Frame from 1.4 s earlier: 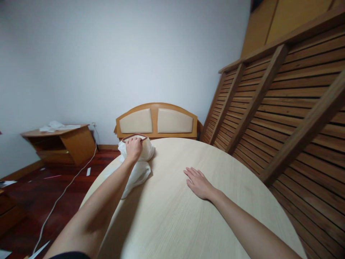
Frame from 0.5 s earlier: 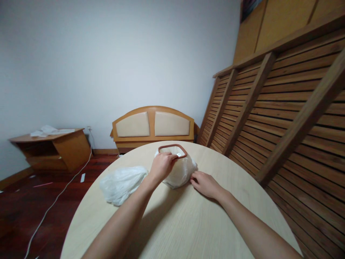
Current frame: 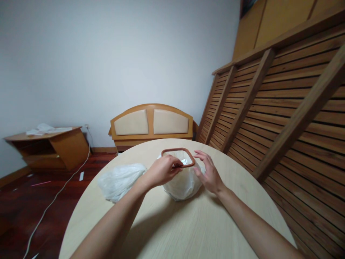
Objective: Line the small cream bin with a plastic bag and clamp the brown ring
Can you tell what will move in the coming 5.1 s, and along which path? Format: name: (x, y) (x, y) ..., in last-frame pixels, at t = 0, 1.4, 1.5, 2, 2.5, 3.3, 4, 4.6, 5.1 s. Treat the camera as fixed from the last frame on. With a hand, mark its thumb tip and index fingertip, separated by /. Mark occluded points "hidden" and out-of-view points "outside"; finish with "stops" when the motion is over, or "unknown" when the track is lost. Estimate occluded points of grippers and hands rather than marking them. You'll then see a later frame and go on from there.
small cream bin: (181, 178) (181, 195) (181, 195) (180, 196) (181, 197) (183, 192) (187, 189) stops
white plastic bag: (183, 185) (181, 204) (181, 205) (181, 206) (181, 206) (185, 200) (190, 195) stops
brown ring: (178, 158) (182, 171) (181, 171) (181, 171) (181, 172) (179, 168) (183, 165) stops
left hand: (181, 169)/(183, 170) (186, 193)/(186, 161) (187, 191)/(186, 161) (187, 191)/(186, 163) (188, 192)/(185, 164) (177, 190)/(175, 148) (182, 184)/(176, 143) stops
right hand: (194, 167)/(193, 157) (190, 189)/(186, 156) (191, 189)/(185, 157) (189, 190)/(183, 159) (189, 190)/(183, 159) (177, 191)/(169, 157) (178, 183)/(173, 155) stops

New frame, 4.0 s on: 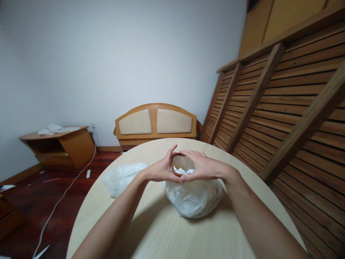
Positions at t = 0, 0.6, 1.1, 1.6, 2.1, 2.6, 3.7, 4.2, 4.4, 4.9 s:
small cream bin: (190, 190) (191, 189) (192, 189) (194, 189) (195, 188) (194, 189) (193, 189) (192, 190) (189, 186) (178, 171)
white plastic bag: (193, 196) (194, 196) (195, 196) (197, 195) (197, 194) (197, 195) (197, 194) (196, 196) (194, 191) (182, 177)
brown ring: (185, 165) (187, 168) (190, 167) (195, 163) (199, 162) (196, 165) (212, 160) (208, 155) (208, 154) (212, 154)
left hand: (185, 185)/(178, 143) (186, 185)/(177, 144) (186, 185)/(176, 143) (187, 184)/(173, 142) (182, 180)/(173, 143) (184, 179)/(175, 143) (183, 180)/(178, 144) (189, 181)/(187, 180) (186, 175)/(185, 176) (174, 163)/(173, 164)
right hand: (181, 184)/(175, 155) (180, 181)/(175, 155) (180, 181)/(175, 155) (180, 175)/(175, 150) (182, 174)/(178, 147) (196, 182)/(186, 152) (204, 173)/(191, 144) (204, 168)/(198, 143) (204, 165)/(198, 143) (205, 162)/(209, 148)

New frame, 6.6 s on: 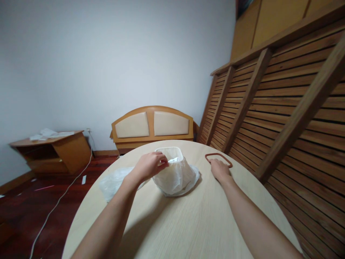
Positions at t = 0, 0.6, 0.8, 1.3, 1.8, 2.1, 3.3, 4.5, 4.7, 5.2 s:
small cream bin: (171, 171) (171, 172) (172, 171) (174, 171) (176, 169) (176, 168) (173, 165) stops
white plastic bag: (175, 176) (175, 177) (176, 176) (176, 176) (176, 174) (176, 174) (176, 169) (180, 165) stops
left hand: (167, 164)/(166, 165) (169, 165)/(169, 166) (169, 164)/(169, 165) (173, 166)/(173, 165) (169, 164)/(170, 163) (170, 164)/(170, 164) (167, 159)/(169, 158) (171, 169)/(171, 156) stops
right hand: (214, 163)/(209, 162) (204, 155)/(202, 149) (186, 149)/(184, 150) (178, 163)/(176, 163) (178, 162)/(175, 160) (177, 163)/(175, 163) (179, 158)/(176, 157) (187, 188)/(181, 184) (186, 186)/(183, 185) (185, 181)/(184, 182)

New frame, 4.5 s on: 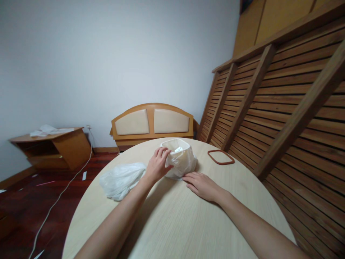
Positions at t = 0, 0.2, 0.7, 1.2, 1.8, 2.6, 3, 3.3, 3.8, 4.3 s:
left hand: (171, 165)/(172, 152) (171, 166)/(172, 152) (174, 165)/(173, 150) (185, 171)/(186, 172) (173, 165)/(174, 166) (156, 159)/(158, 161) (156, 151)/(157, 151) (158, 146)/(159, 147) (168, 152)/(170, 151) (168, 154)/(170, 153)
right hand: (187, 184)/(181, 180) (187, 182)/(183, 181) (186, 177)/(185, 178) (191, 170)/(189, 171) (192, 173)/(189, 172) (201, 163)/(199, 164) (204, 161)/(201, 162) (203, 160)/(201, 161) (200, 162)/(197, 162) (194, 157)/(189, 157)

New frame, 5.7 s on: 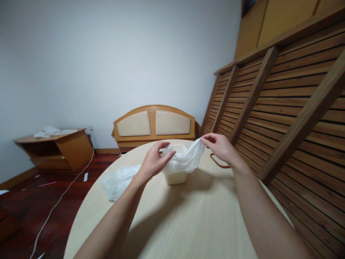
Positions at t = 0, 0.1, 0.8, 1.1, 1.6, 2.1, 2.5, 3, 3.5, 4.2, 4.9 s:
white plastic bag: (182, 160) (182, 159) (182, 165) (181, 165) (182, 166) (178, 163) (180, 165) (179, 165) (176, 167) (177, 172) (177, 171)
left hand: (174, 151)/(171, 145) (177, 154)/(174, 146) (181, 158)/(183, 150) (177, 159)/(182, 151) (178, 162)/(187, 154) (167, 154)/(171, 150) (180, 159)/(180, 151) (176, 155)/(178, 155) (166, 151)/(170, 150) (178, 155)/(178, 152) (169, 152)/(172, 152)
right hand: (201, 139)/(199, 140) (198, 141)/(196, 142) (181, 156)/(178, 151) (184, 161)/(175, 153) (183, 164)/(173, 152) (184, 157)/(179, 154) (182, 153)/(179, 153) (185, 155)/(183, 155) (185, 160)/(182, 156) (181, 153)/(179, 154) (185, 152)/(182, 151)

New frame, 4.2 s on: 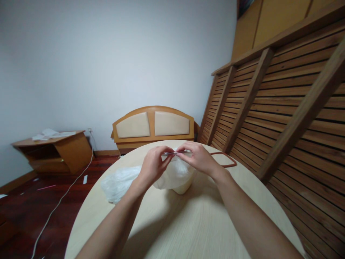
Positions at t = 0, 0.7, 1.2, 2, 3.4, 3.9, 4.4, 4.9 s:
left hand: (174, 155)/(175, 153) (166, 153)/(169, 152) (164, 150)/(165, 150) (170, 153)/(173, 153) (168, 152)/(169, 150) (176, 156)/(177, 155) (172, 152)/(174, 152) (170, 156)/(172, 154)
right hand: (177, 153)/(176, 154) (181, 152)/(179, 152) (179, 155)/(177, 150) (180, 154)/(176, 152) (199, 144)/(194, 143) (190, 148)/(186, 147) (190, 146)/(188, 145) (197, 139)/(194, 139)

